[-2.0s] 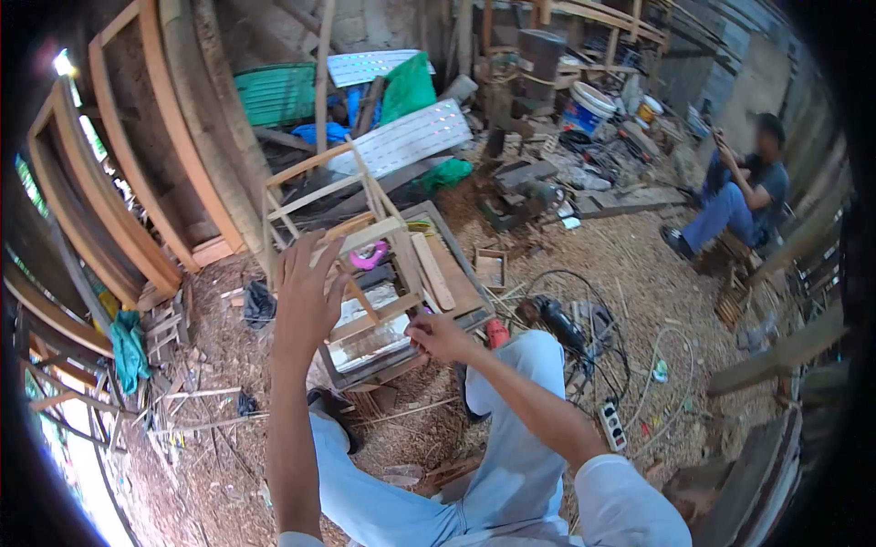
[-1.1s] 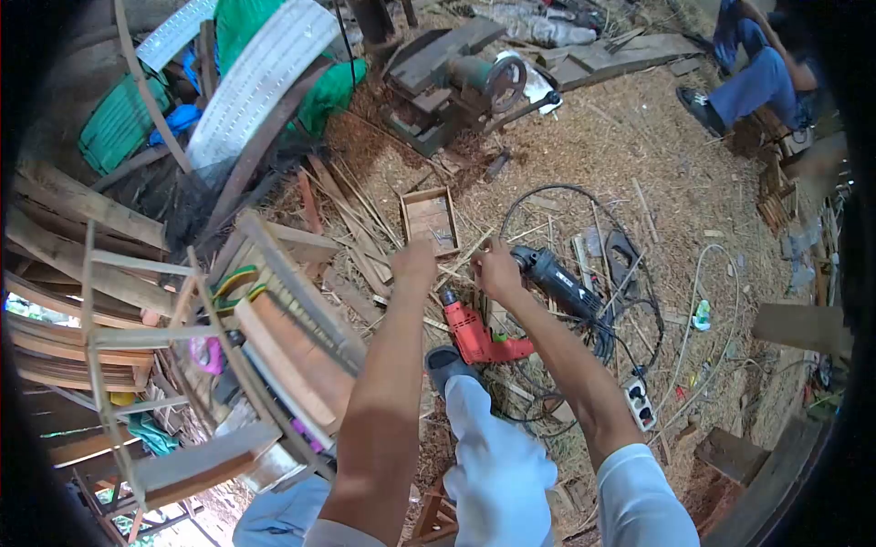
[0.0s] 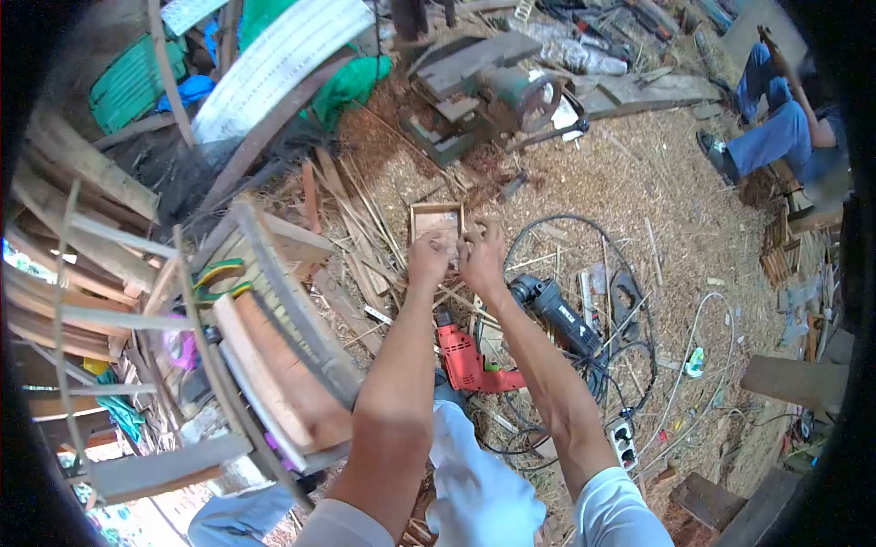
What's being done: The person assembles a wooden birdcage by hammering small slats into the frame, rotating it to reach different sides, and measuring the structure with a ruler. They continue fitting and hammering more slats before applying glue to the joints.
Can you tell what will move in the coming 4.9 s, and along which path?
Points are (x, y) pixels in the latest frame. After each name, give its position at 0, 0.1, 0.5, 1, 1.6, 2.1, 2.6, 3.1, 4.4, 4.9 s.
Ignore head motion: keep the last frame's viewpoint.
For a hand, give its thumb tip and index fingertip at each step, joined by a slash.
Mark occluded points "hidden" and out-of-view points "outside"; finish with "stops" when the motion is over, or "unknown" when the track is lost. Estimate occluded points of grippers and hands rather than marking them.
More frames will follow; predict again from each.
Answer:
wooden birdcage frame: (148, 349) (148, 349) (148, 349) (126, 372) (137, 346) (134, 355) (119, 363) (121, 393) (108, 404) (108, 404)
wooden-handled hammer: (257, 403) (257, 403) (257, 403) (257, 403) (253, 395) (245, 391) (76, 444) hidden (63, 428) (61, 429)
small metal nail: hidden (456, 240) (304, 329) hidden hidden hidden hidden hidden (117, 514) (116, 514)
left hand: (441, 240)/(434, 230) (456, 234)/(454, 227) (269, 359)/(272, 339) unknown
right hand: (464, 242)/(464, 234) (464, 239)/(465, 230) (330, 307)/(336, 293) (271, 477)/(264, 455) (254, 452)/(261, 430) (244, 457)/(251, 433) (128, 537)/(127, 518) unknown

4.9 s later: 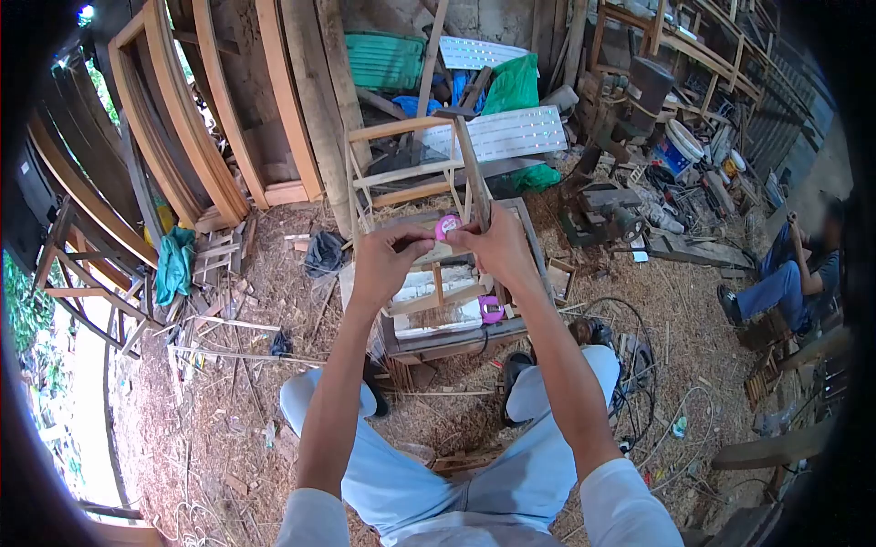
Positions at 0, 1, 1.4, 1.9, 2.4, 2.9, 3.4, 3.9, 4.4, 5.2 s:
wooden-handled hammer: (474, 181) (470, 180) (470, 177) (471, 167) (472, 168) (472, 170) (474, 172) (470, 177) (503, 202) (480, 262)
left hand: (428, 244)/(428, 235) (413, 224)/(416, 219) (415, 237)/(416, 229) (428, 247)/(428, 236) (426, 252)/(427, 241) (427, 251)/(428, 241) (431, 249)/(431, 240) (430, 251)/(429, 241) stops
right hand: (450, 234)/(470, 222) (449, 235)/(472, 225) (449, 234)/(472, 219) (455, 235)/(471, 219) (454, 236)/(470, 219) (455, 236)/(470, 217) (455, 236)/(471, 216) (453, 237)/(472, 219) (508, 219)/(506, 207) (488, 279)/(502, 273)

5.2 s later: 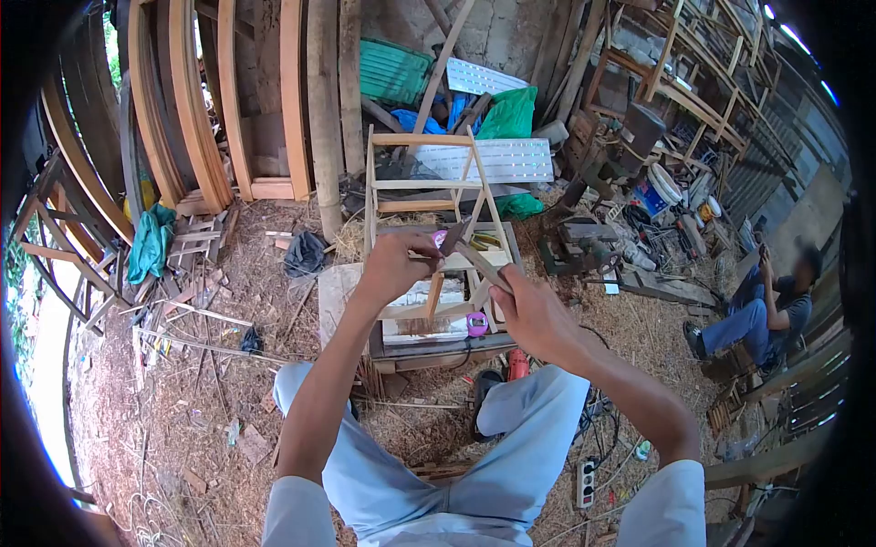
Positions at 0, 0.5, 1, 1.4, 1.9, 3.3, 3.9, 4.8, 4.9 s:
wooden-handled hammer: (490, 271) (488, 274) (489, 269) (503, 270) (492, 263) (494, 261) (490, 245) (486, 249) (481, 251)
left hand: (437, 263)/(435, 252) (437, 261)/(434, 249) (437, 261)/(433, 250) (439, 259)/(435, 249) (430, 251)/(437, 239) (442, 264)/(445, 249) (439, 271)/(429, 262) (443, 278)/(435, 271) (440, 279)/(432, 272)
right hand: (498, 287)/(509, 283) (494, 288)/(504, 282) (498, 285)/(507, 282) (493, 274)/(503, 262) (484, 266)/(489, 250) (493, 267)/(497, 244) (500, 262)/(505, 258) (479, 261)/(482, 247) (473, 264)/(475, 248)

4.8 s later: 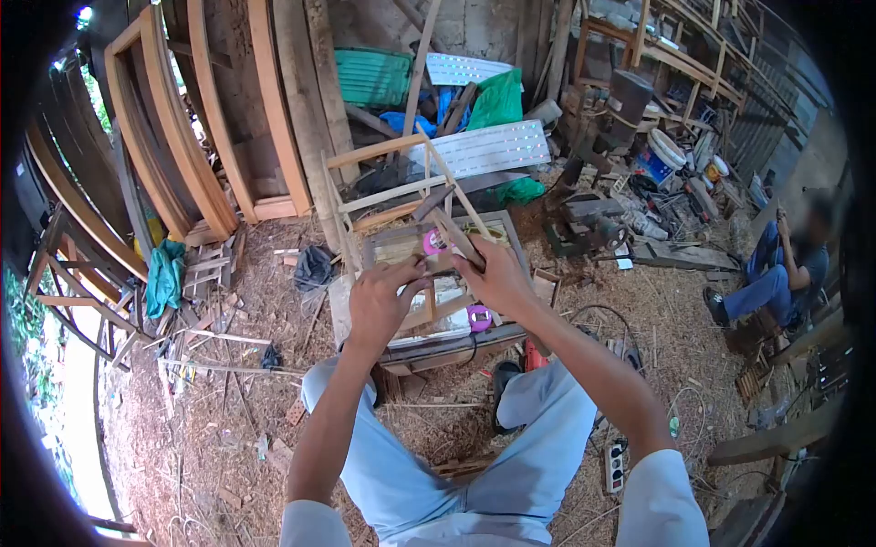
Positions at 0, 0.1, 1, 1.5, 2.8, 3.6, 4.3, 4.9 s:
wooden-handled hammer: (465, 246) (461, 249) (458, 251) (473, 254) (466, 259) (466, 254) (461, 271) (461, 272)
right hand: (459, 260)/(461, 244) (453, 263)/(454, 246) (448, 267)/(455, 257) (480, 270)/(496, 269) (479, 280)/(490, 277) (475, 276)/(488, 277) (478, 285)/(488, 282) (476, 283)/(486, 281)

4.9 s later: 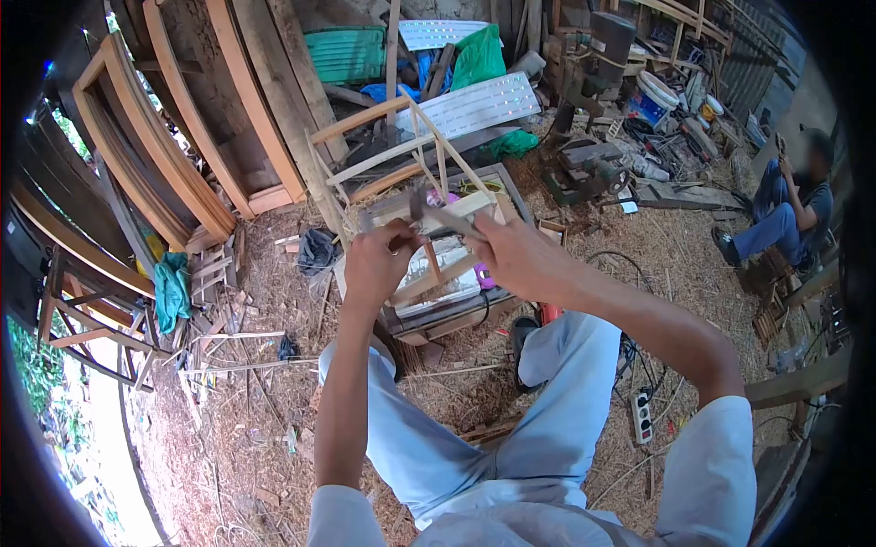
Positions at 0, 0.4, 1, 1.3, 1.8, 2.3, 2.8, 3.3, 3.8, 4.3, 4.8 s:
wooden-handled hammer: (458, 226) (483, 229) (477, 201) (489, 252) (477, 265) (478, 220) (464, 224) (475, 229) (483, 247) (466, 255) (469, 253)
right hand: (475, 235)/(486, 232) (480, 232)/(495, 235) (466, 214)/(473, 205) (477, 237)/(475, 244) (466, 253)/(470, 273) (479, 230)/(491, 232) (475, 238)/(489, 232) (483, 235)/(497, 231) (477, 255)/(486, 249) (463, 267)/(475, 263) (468, 264)/(476, 253)

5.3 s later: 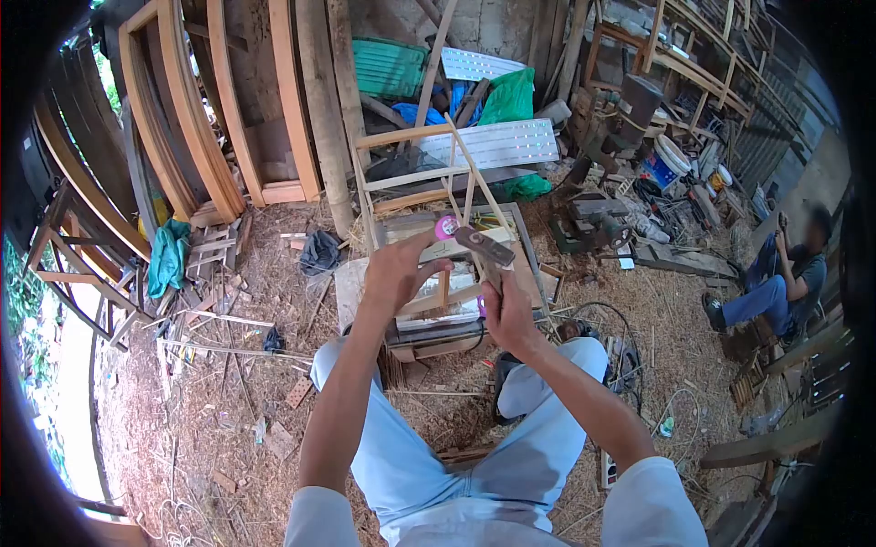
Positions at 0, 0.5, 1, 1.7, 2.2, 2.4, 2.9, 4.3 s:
wooden-handled hammer: (493, 276) (486, 219) (482, 247) (484, 238) (486, 230) (483, 244) (505, 257) (478, 251)
left hand: (452, 262)/(436, 230) (452, 262)/(427, 240) (454, 262)/(431, 236) (454, 262)/(429, 240) (447, 264)/(423, 246) (454, 263)/(427, 237) (453, 272)/(439, 238) (457, 268)/(431, 246)
right hand: (482, 283)/(493, 275) (490, 231)/(505, 236) (493, 256)/(503, 253) (499, 255)/(509, 251) (495, 250)/(503, 246) (495, 257)/(503, 250) (501, 263)/(509, 260) (491, 256)/(503, 256)

